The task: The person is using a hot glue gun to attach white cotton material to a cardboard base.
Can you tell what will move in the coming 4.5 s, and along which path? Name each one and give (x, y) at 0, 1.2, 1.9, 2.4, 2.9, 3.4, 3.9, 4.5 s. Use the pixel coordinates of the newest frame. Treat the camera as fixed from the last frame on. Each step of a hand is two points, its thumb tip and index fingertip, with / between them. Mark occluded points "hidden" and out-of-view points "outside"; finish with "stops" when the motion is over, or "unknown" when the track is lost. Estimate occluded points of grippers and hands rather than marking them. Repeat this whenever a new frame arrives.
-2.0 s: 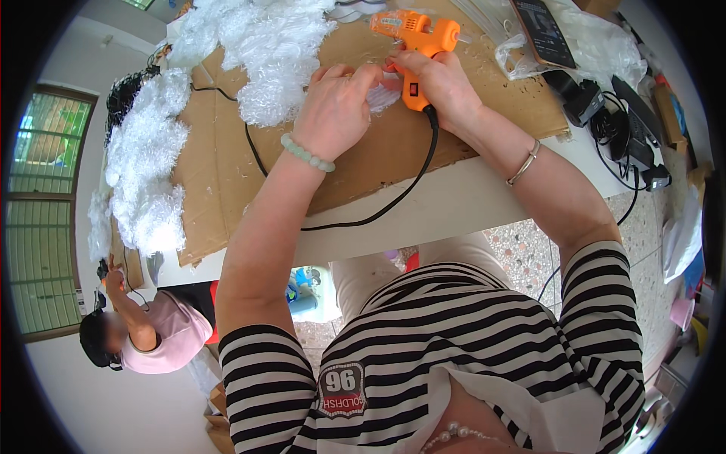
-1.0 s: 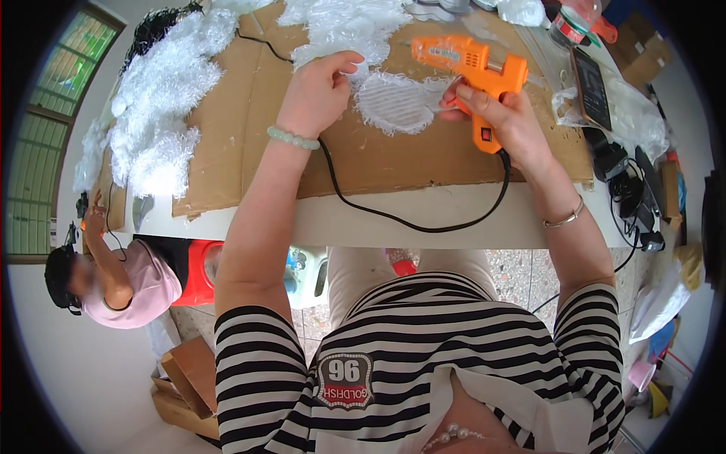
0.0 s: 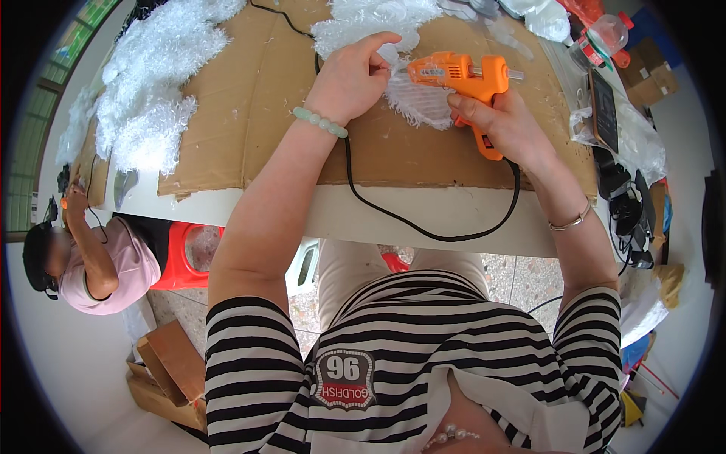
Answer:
orange hot glue gun: (471, 82) (506, 102) (508, 104) (490, 105) (471, 97) (469, 97) (470, 95) (475, 100)
left hand: (383, 71)/(396, 43) (392, 77)/(401, 50) (387, 79)/(402, 76) (391, 81)/(392, 77) (376, 80)/(389, 76) (375, 81)/(396, 62) (368, 75)/(386, 50) (376, 97)/(371, 86)
right hand: (455, 99)/(452, 92) (493, 117)/(484, 112) (495, 116)/(484, 112) (478, 119)/(466, 111) (456, 114)/(451, 107) (454, 114)/(452, 119) (453, 115)/(453, 113) (457, 122)/(457, 121)

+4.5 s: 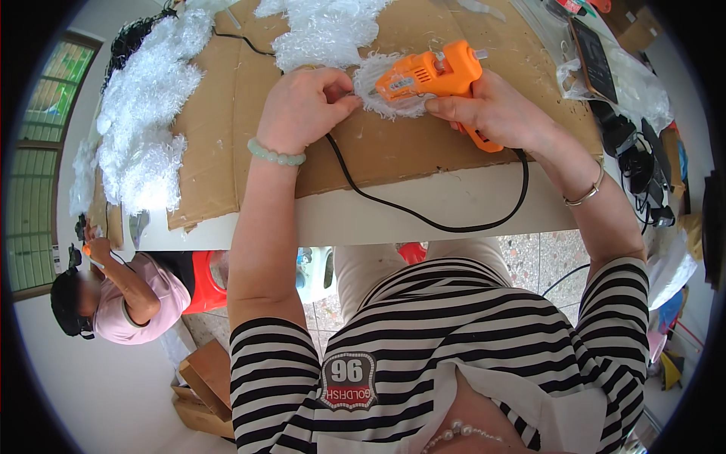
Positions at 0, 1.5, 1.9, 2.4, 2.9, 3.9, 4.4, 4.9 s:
orange hot glue gun: (445, 78) (453, 85) (467, 93) (486, 102) (489, 102) (502, 89) (496, 97) (492, 84)
white fluffy fabric piece: (392, 93) (399, 85) (404, 80) (410, 80) (410, 77) (407, 80) stops
left hand: (347, 98)/(340, 88) (367, 101)/(369, 80) (369, 98)/(373, 76) (367, 98)/(376, 84) (385, 105)/(377, 80) (384, 102)/(377, 84) (375, 99)/(377, 85) (372, 96)/(377, 84)
right hand: (430, 105)/(433, 103) (442, 113)/(444, 114) (456, 123)/(462, 119) (475, 126)/(477, 119) (478, 130)/(478, 119) (490, 115)/(495, 110) (484, 126)/(490, 118) (475, 115)/(480, 109)

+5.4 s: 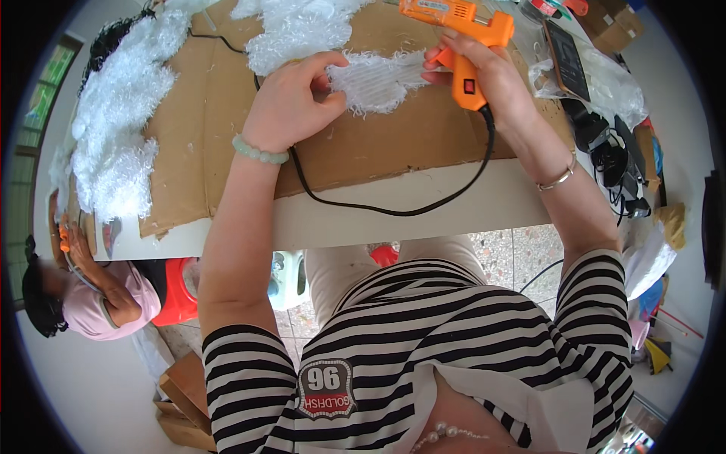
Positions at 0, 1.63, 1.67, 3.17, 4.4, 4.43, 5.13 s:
orange hot glue gun: (467, 34) (425, 39) (423, 39) (416, 46) stops
white fluffy fabric piece: (375, 82) (362, 81) stops
left hand: (335, 93)/(342, 71) (342, 70)/(334, 64) (334, 66)/(327, 63) (338, 94)/(329, 79) (320, 87)/(322, 75) (320, 91)/(325, 80) (295, 80)/(316, 71)
right hand: (452, 31)/(434, 39) (404, 44)/(388, 44) (405, 43)/(388, 44) (397, 54)/(385, 56) stops

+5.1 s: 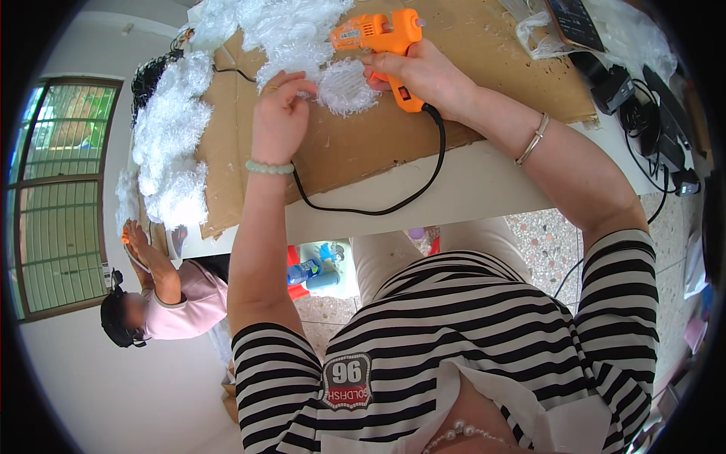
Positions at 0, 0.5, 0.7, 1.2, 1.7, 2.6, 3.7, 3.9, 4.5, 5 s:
orange hot glue gun: (388, 43) (392, 42) (390, 43) (416, 9) (505, 51) (481, 55) (483, 66) (478, 68) (467, 69) (506, 47)
white fluffy fabric piece: (346, 87) (349, 86) (351, 87) (359, 84) (394, 67) stops
left hand: (299, 99)/(315, 87) (310, 80)/(318, 64) (321, 86)/(333, 73) (315, 78)/(330, 75) (376, 71)/(383, 63) (383, 78)/(383, 79) (378, 79)/(385, 78) (378, 78)/(386, 77) stops
right hand: (368, 59)/(363, 60) (369, 60)/(365, 61) (369, 60)/(364, 61) (390, 17)/(381, 21) (484, 62)/(482, 57) (464, 76)/(472, 71) (469, 92)/(479, 87) (464, 96)/(475, 91) (459, 96)/(467, 89) (498, 53)/(492, 66)

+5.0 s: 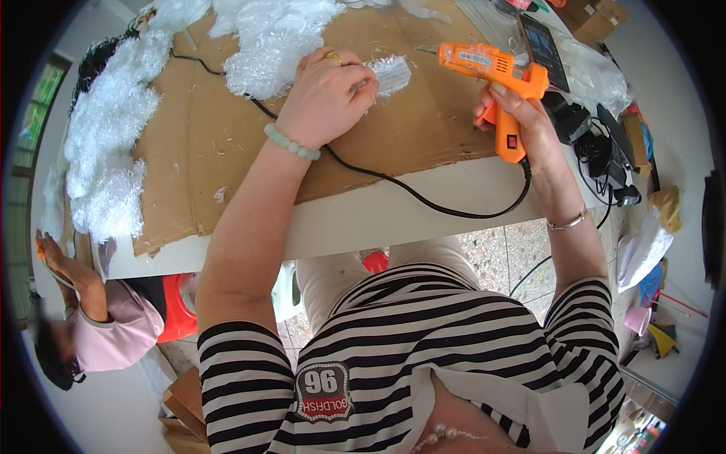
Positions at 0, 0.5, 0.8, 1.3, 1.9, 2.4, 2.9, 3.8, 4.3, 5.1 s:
orange hot glue gun: (503, 79) (511, 72) (542, 111) (537, 140) (534, 140) stops
white fluffy fabric piece: (386, 77) (368, 83) (360, 86) (351, 87) (364, 89) (381, 82) (378, 82) (373, 82) (379, 78) (374, 84)
left hand: (364, 83)/(367, 81) (355, 55)/(354, 51) (377, 56)/(372, 50) (386, 59)/(387, 58) (375, 58)/(384, 63) (386, 75)/(392, 66) (386, 74)/(383, 74) (377, 87)/(379, 79) (369, 81)/(368, 80) (358, 82)/(374, 82)
right hand: (497, 84)/(483, 94) (501, 64)/(482, 73) (537, 108)/(516, 112) (536, 151)/(513, 148) (533, 154)/(508, 147) (532, 155)/(508, 152) (526, 157)/(505, 151) stops

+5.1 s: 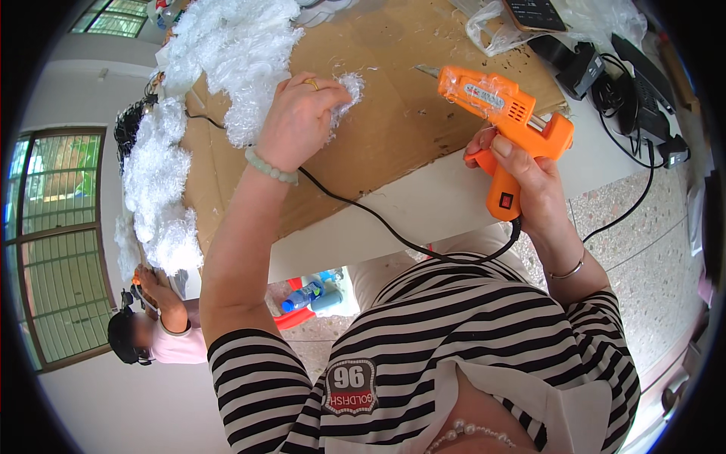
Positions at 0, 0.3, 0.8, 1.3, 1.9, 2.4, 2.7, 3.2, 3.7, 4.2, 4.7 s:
orange hot glue gun: (509, 117) (509, 116) (509, 116) (509, 115) (511, 116) (508, 116) (509, 117) (509, 115) (479, 114) (427, 91) (395, 90)
white fluffy fabric piece: (345, 100) (347, 94) (338, 105) (331, 108) (343, 99) (345, 94) (346, 94) (335, 105) (335, 111) (323, 119) (295, 102)
left hand: (329, 104)/(344, 98) (341, 108)/(341, 103) (332, 104)/(337, 97) (318, 95)/(324, 90) (337, 89)/(333, 83) (330, 94)/(341, 85) (326, 92)/(338, 84) (316, 86)/(329, 74) (345, 99)/(335, 69) (319, 79)/(325, 69) (271, 78)/(272, 70)
right hand: (502, 138)/(484, 138) (501, 137)/(484, 137) (500, 135)/(482, 135) (499, 136)/(481, 133) (501, 139)/(482, 134) (500, 138)/(481, 133) (498, 137)/(480, 132) (498, 136)/(480, 131) (471, 135)/(460, 128) (410, 134)/(408, 119) (385, 133)/(384, 110)

